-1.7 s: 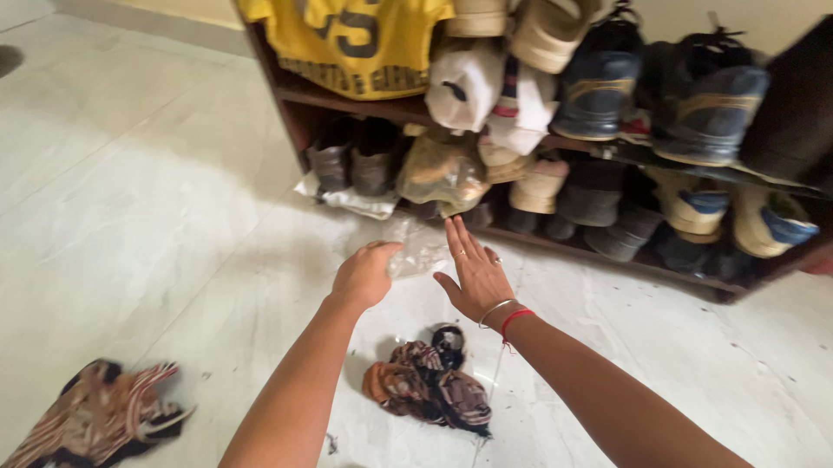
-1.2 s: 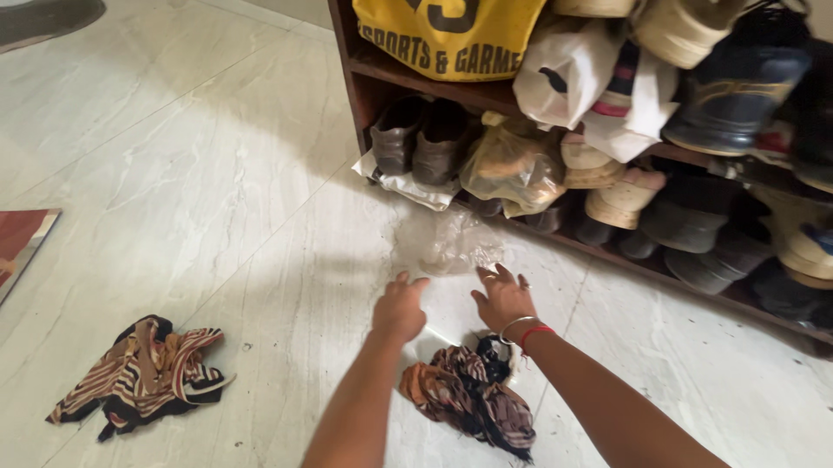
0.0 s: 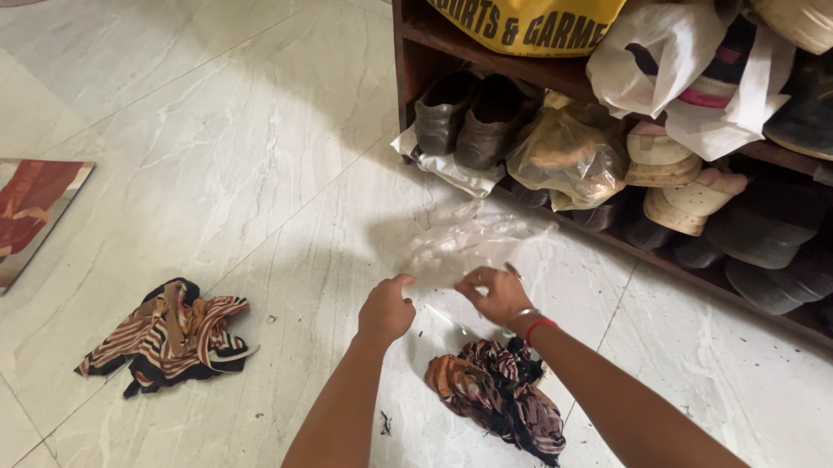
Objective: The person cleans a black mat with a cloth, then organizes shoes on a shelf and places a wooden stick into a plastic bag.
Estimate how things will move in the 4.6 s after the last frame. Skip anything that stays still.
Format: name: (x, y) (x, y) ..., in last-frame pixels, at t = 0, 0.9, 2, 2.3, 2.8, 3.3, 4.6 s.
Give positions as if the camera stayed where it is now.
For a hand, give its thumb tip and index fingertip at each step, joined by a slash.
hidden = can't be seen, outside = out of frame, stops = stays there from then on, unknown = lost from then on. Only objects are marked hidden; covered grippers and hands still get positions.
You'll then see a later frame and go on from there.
translucent whitish plastic bag: (466, 247) (478, 262) (350, 254) (314, 243) stops
left hand: (406, 303)/(410, 277) (403, 232)/(403, 228) (314, 294)/(273, 282) (325, 311)/(277, 274) (290, 371)/(296, 348) outside outside
right hand: (459, 291)/(458, 291) (572, 221)/(589, 205) (422, 306)/(418, 260) (393, 324)/(410, 255) (340, 396)/(339, 319) outside/(182, 445) outside

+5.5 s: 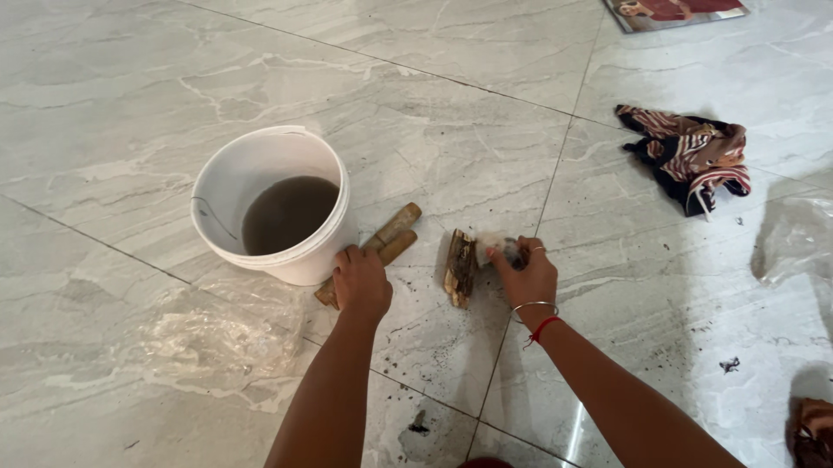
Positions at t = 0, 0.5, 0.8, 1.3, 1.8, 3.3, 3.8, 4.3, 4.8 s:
clear crinkled plastic bag: (221, 335) (221, 335) (221, 335) (221, 335) (414, 277) (613, 215) (720, 246) (677, 225) (694, 236)
long bamboo stick: (377, 244) (392, 251) (386, 255) (526, 175) stops
short bamboo stick: (391, 251) (407, 258) (408, 293) (437, 250) (437, 250) (437, 250) (437, 250) hidden hidden
grey and white cotton wad: (501, 250) (483, 255) (497, 242) stops
left hand: (381, 280)/(373, 260) (396, 281)/(386, 262) (369, 275)/(358, 270) (314, 320)/(327, 296) (424, 202)/(443, 185) (530, 133)/(542, 124) (701, 229)/(694, 222) (655, 179)/(663, 176) (678, 166)/(701, 156)
right hand: (488, 249)/(519, 242) (459, 263)/(500, 235) (399, 285)/(430, 239) (352, 314)/(373, 268) (466, 271)/(456, 253) (775, 259)/(753, 254) (824, 229)/(802, 231) (766, 201)/outside (783, 238)/(770, 229)

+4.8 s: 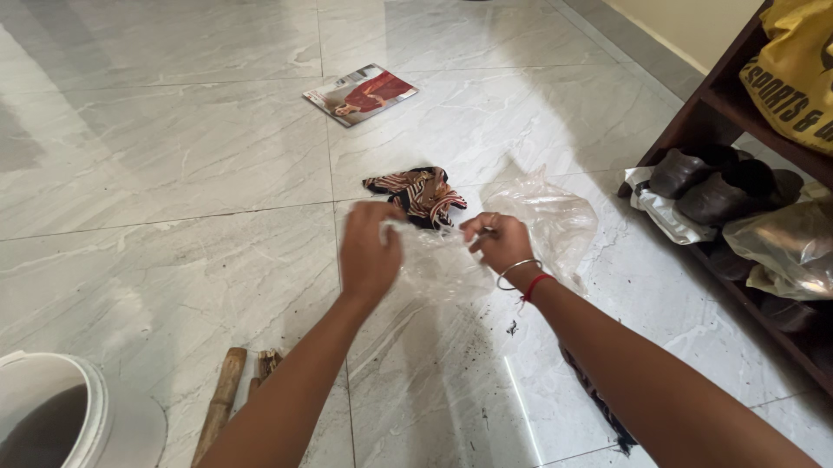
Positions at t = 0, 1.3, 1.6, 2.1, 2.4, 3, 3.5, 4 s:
clear crinkled plastic bag: (440, 264) (410, 215) (405, 202) (358, 243) (366, 202) (377, 262) (400, 290) (417, 277)
left hand: (391, 234)/(397, 222) (352, 234)/(356, 235) (323, 247)/(323, 253) (321, 216)/(323, 204) (361, 206)/(363, 184) (341, 207)/(346, 206) (358, 205)/(361, 205) (363, 221)/(362, 212)
right hand: (482, 236)/(470, 236) (439, 231)/(439, 194) (432, 248)/(407, 241) (416, 236)/(425, 248) (364, 253)/(371, 230) (409, 236)/(418, 210) (422, 226)/(422, 207) (459, 204)/(449, 190)

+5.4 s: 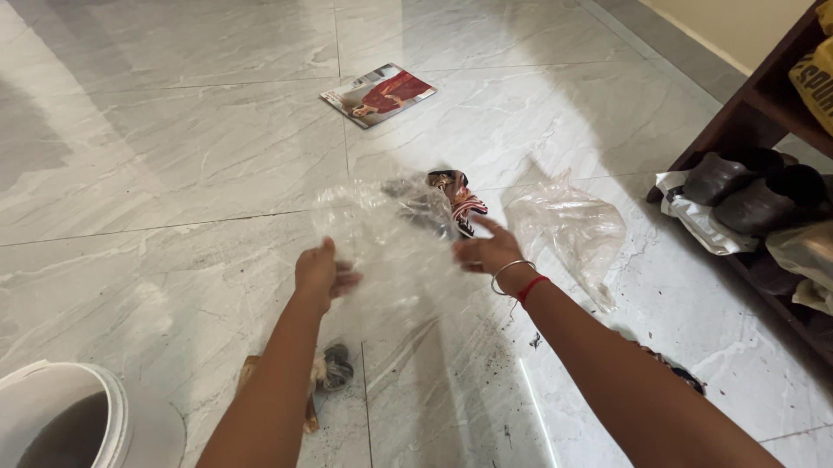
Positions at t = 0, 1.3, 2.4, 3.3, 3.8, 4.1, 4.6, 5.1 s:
clear crinkled plastic bag: (391, 254) (344, 285) (363, 262) (352, 256) (358, 256) (362, 257) (370, 262) (398, 240)
long bamboo stick: (249, 372) (233, 415) (362, 308) (352, 294) (353, 286) (355, 292) (355, 292) (395, 263)
charred split wood piece: (311, 413) (311, 413) (311, 413) (305, 386) (367, 321) (400, 262) (400, 262) hidden
grey and white cotton wad: (332, 368) (332, 368) (332, 368) (332, 368) (332, 368) (363, 366) (361, 274) hidden
left hand: (328, 243)/(336, 253) (304, 462)/(248, 393) (382, 332)/(373, 307) (317, 387)/(314, 374) (400, 346)/(374, 329) (392, 366)/(376, 359) (351, 310)/(342, 304) (369, 223)/(376, 211)
right hand: (458, 245)/(472, 215) (394, 324)/(355, 280) (381, 294)/(361, 287) (402, 297)/(358, 293) (404, 296)/(361, 287) (415, 297)/(364, 287) (422, 303)/(376, 261) (439, 245)/(420, 218)

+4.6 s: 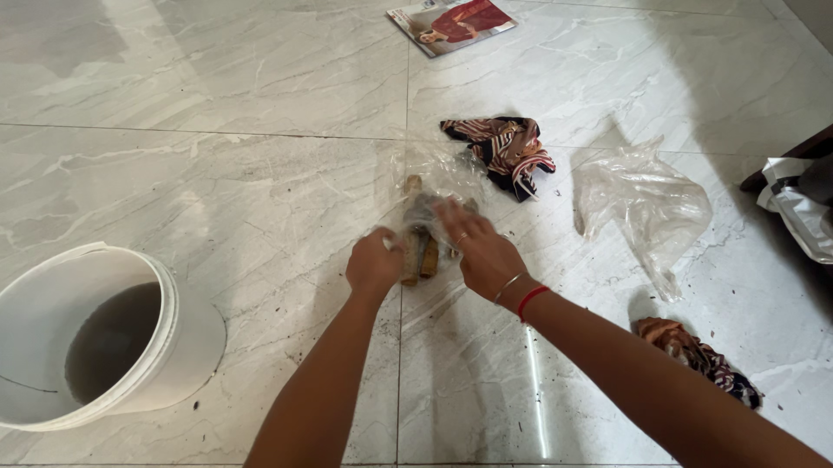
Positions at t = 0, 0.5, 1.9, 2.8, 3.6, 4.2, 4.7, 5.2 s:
clear crinkled plastic bag: (433, 202) (471, 185) (503, 186) (517, 186) (493, 253) (673, 357) (828, 426) outside
long bamboo stick: (411, 231) (464, 208) hidden hidden (508, 265) hidden hidden outside
charred split wood piece: (470, 208) hidden hidden hidden hidden hidden hidden outside
grey and white cotton wad: (423, 212) hidden (492, 204) hidden hidden hidden outside outside
left hand: (402, 247)/(393, 238) (446, 158)/(457, 147) (376, 248)/(374, 254) (505, 236)/(497, 139) (488, 155)/(462, 129) (734, 269)/(663, 253) outside/(814, 265) outside
right hand: (479, 257)/(443, 202) (513, 200)/(497, 166) (543, 151)/(538, 142) (521, 168)/(513, 156) (498, 217)/(500, 197) (652, 280)/(755, 186) (797, 333)/outside outside

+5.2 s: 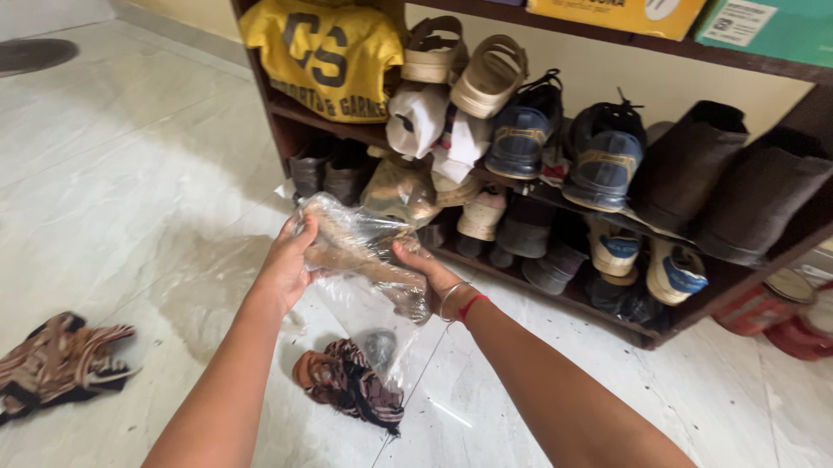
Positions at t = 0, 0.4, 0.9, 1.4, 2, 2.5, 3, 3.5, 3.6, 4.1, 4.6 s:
clear crinkled plastic bag: (364, 270) (405, 281) (446, 273) (527, 273) (565, 257) (599, 261) (609, 248) (616, 243) (623, 249) (610, 273) (611, 257)
long bamboo stick: (358, 264) (387, 275) (423, 279) (501, 268) (584, 257) (621, 271) hidden hidden hidden hidden hidden
charred split wood piece: (410, 292) (433, 259) (475, 252) (538, 253) (562, 233) (586, 241) hidden hidden hidden hidden hidden
left hand: (312, 218)/(317, 213) (363, 235)/(350, 221) (402, 247)/(404, 238) (493, 262)/(467, 236) (556, 260)/(527, 246) (601, 293)/(594, 278) (640, 280)/(632, 253) (672, 276)/(639, 256) (660, 283)/(630, 265) (643, 258)/(609, 244) (604, 272)/(599, 240)
right hand: (401, 248)/(393, 257) (422, 287)/(424, 280) (462, 299)/(491, 249) (583, 260)/(577, 257) (627, 278)/(641, 262) (642, 279)/(648, 255) (648, 278)/(656, 265) (655, 289)/(664, 251) (654, 291)/(664, 250) (637, 274)/(665, 254) (625, 277)/(648, 241)

